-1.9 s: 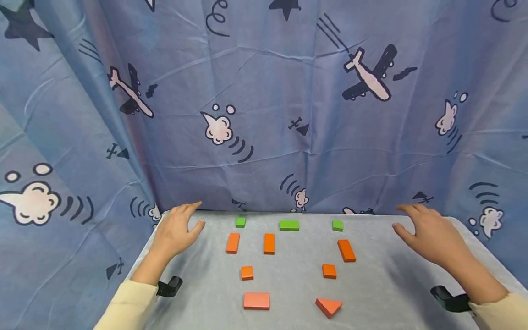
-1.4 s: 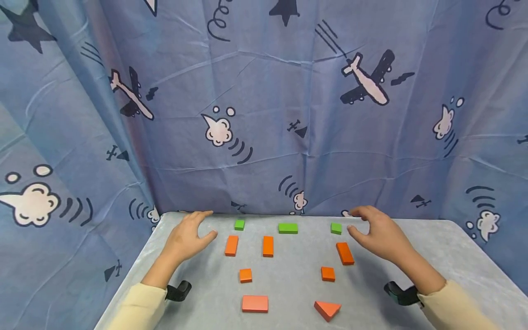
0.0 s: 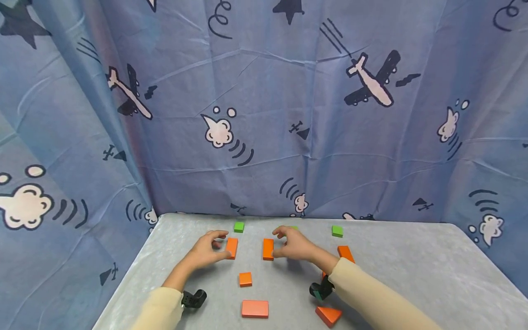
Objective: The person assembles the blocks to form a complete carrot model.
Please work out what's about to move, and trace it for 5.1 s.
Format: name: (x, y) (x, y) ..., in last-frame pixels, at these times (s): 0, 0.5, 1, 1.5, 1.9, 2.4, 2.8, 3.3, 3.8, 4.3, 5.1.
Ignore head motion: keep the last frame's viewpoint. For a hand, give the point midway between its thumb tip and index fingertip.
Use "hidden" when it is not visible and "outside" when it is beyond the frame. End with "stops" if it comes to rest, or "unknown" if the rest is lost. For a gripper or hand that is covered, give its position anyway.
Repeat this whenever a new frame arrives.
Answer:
light orange rectangular block: (232, 247) (231, 247) (232, 247) (232, 248) (232, 248) (243, 248) (257, 251) (264, 252) stops
left hand: (239, 242) (242, 245) (242, 245) (242, 248) (242, 248) (253, 247) (266, 250) (274, 252) stops
right hand: (281, 244) (277, 250) (277, 250) (279, 251) (283, 253) (285, 254) (285, 254) (286, 254) (285, 254) (287, 250) (328, 249)

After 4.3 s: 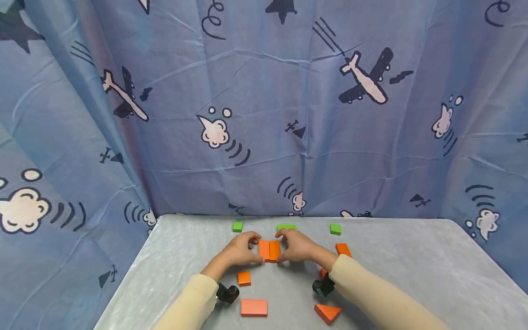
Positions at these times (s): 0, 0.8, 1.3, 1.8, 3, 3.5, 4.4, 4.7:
orange rectangular block: (344, 249) (343, 251) (343, 253) (343, 254) (320, 247) (292, 247) (284, 250) (284, 250)
right hand: (285, 249) (325, 247) (348, 251) (351, 255) (325, 248) (298, 248) (289, 252) (288, 251)

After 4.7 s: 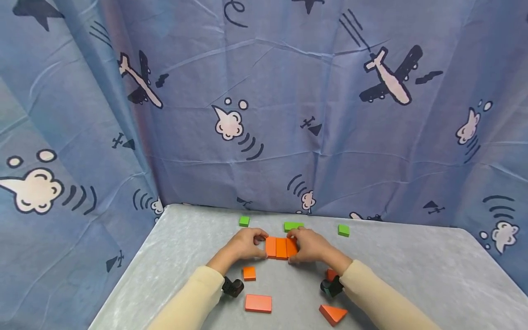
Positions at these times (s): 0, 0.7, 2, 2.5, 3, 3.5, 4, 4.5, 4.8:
green rectangular block: (293, 226) (293, 226) (293, 228) (284, 232) stops
right hand: (296, 250) (301, 231) (303, 227) (295, 232) stops

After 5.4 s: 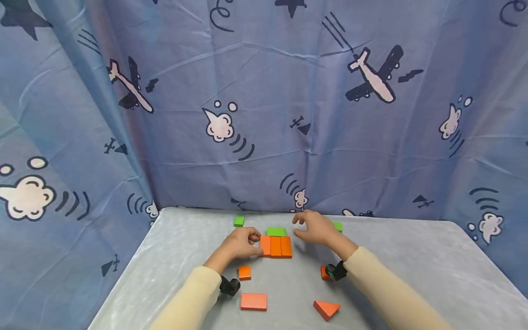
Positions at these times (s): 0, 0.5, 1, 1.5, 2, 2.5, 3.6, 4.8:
small green square block: (338, 226) (338, 226) (335, 225) (318, 222) (292, 222) (290, 225) stops
right hand: (302, 228) (330, 224) (341, 226) (323, 223) (298, 222) (296, 225) (295, 226) (300, 247)

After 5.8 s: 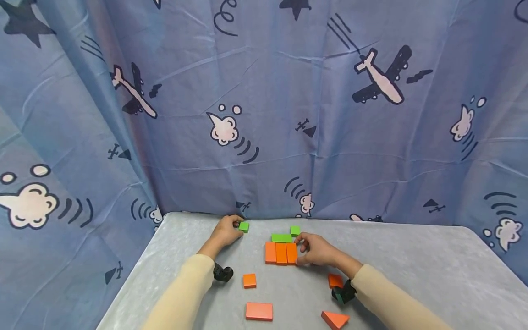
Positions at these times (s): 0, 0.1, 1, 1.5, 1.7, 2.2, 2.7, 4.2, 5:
small green square block: (243, 226) (245, 227) (268, 224) (268, 227) stops
left hand: (253, 227) (254, 226) (276, 226) (277, 227) (276, 228) (276, 229) (276, 229) (261, 280) (266, 279)

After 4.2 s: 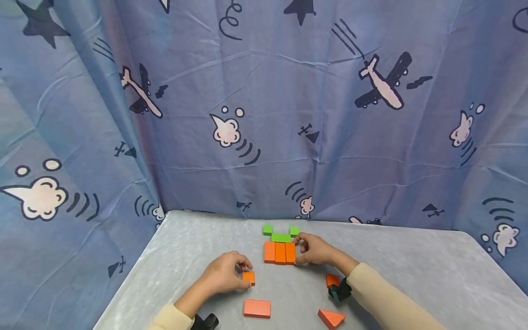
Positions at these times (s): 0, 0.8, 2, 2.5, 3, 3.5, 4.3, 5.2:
small orange square block: (248, 278) (255, 277) (272, 270) stops
small orange square block: (332, 280) (332, 280) (332, 280) (332, 280) (332, 280) (332, 280) (332, 281) (314, 272)
left hand: (260, 278) (265, 278) (280, 271) (281, 269) stops
right hand: (303, 253) (303, 254) (303, 254) (303, 253) (305, 254) (318, 257) (337, 281) (319, 272)

